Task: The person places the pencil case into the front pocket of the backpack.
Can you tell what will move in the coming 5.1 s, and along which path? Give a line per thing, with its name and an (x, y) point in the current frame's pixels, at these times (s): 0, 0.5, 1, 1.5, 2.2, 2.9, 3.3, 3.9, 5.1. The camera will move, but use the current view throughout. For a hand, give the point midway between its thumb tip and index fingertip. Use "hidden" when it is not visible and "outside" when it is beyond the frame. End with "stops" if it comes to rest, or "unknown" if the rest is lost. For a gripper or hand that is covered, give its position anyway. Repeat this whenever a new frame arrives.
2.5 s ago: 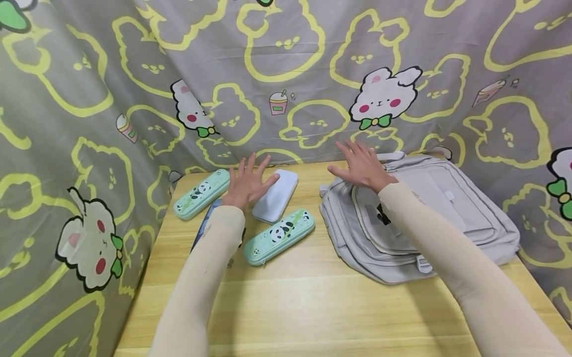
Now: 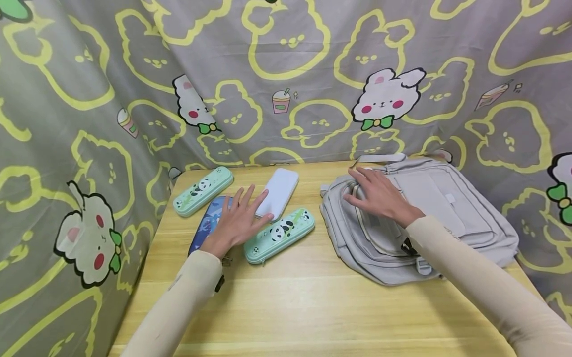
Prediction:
mint green panda pencil case: (280, 236) (280, 236) (280, 236) (280, 236) (280, 236) (280, 235) (280, 235) (279, 236) (292, 224)
left hand: (269, 203) (268, 212) (267, 221) (268, 228) (269, 244) (265, 247) (264, 247) (263, 247) (274, 236)
right hand: (350, 184) (353, 192) (355, 200) (354, 207) (355, 212) (360, 206) (365, 205) (376, 203) (395, 193)

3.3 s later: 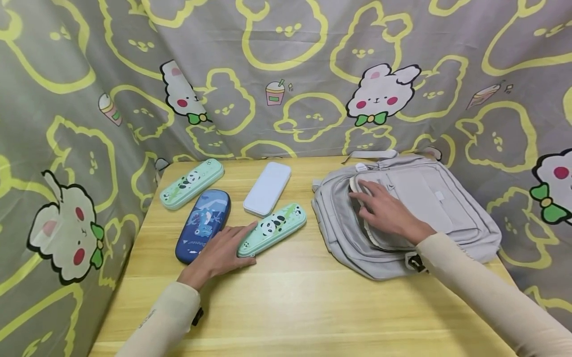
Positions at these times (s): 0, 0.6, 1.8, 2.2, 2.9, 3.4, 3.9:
mint green panda pencil case: (272, 231) (271, 231) (285, 220) (294, 217) (309, 213) (322, 215) (338, 220)
left hand: (256, 243) (255, 243) (266, 232) (275, 227) (290, 222) (302, 224) (318, 228)
right hand: (358, 201) (369, 199) (388, 190) (394, 189) (400, 186) stops

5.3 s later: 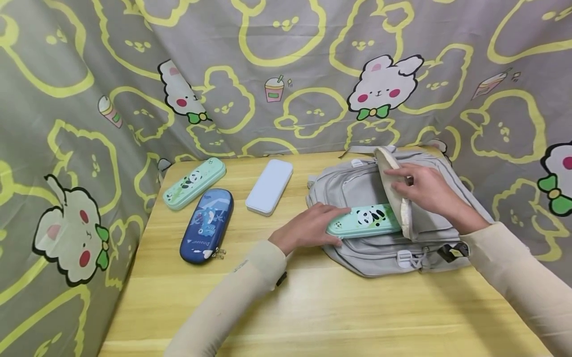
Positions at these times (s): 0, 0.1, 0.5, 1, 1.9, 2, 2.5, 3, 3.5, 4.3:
mint green panda pencil case: (366, 221) (367, 221) (372, 220) (379, 219) (380, 219) (380, 220) (380, 219) (379, 219) (383, 218) (387, 218)
left hand: (347, 227) (349, 227) (354, 226) (365, 226) (368, 225) (365, 224) (356, 224) (350, 224) (360, 221) (375, 219)

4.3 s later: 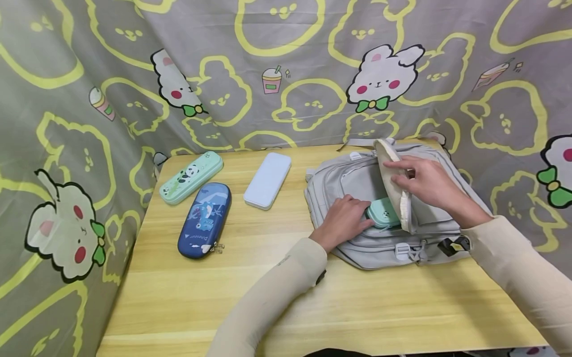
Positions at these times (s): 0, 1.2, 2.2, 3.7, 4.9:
left hand: (374, 213) (372, 210) (336, 203) (275, 190) (267, 195)

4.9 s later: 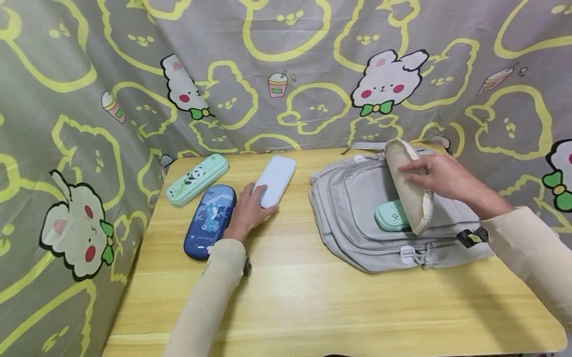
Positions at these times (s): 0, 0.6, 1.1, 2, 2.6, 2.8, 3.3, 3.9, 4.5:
pale blue flat pencil case: (273, 181) (274, 182) (278, 180) (299, 180) (327, 181) (333, 184) (346, 186) (356, 189) (360, 189)
light grey backpack: (403, 207) (402, 208) (402, 207) (390, 210) stops
left hand: (271, 196) (267, 196) (267, 194) (285, 192) (309, 192) (316, 194) (330, 197) (342, 198) (351, 198)
right hand: (404, 173) (401, 172) (396, 173) (382, 174) stops

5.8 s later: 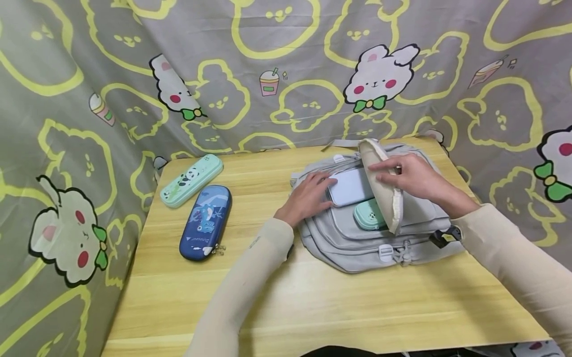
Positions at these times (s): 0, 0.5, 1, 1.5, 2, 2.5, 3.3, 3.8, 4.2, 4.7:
pale blue flat pencil case: (351, 185) (352, 186) (356, 186) (360, 186) (362, 185) stops
left hand: (336, 192) (333, 188) (340, 187) (346, 186) (351, 185) (355, 185) (353, 190) (326, 187) (302, 190) (276, 198)

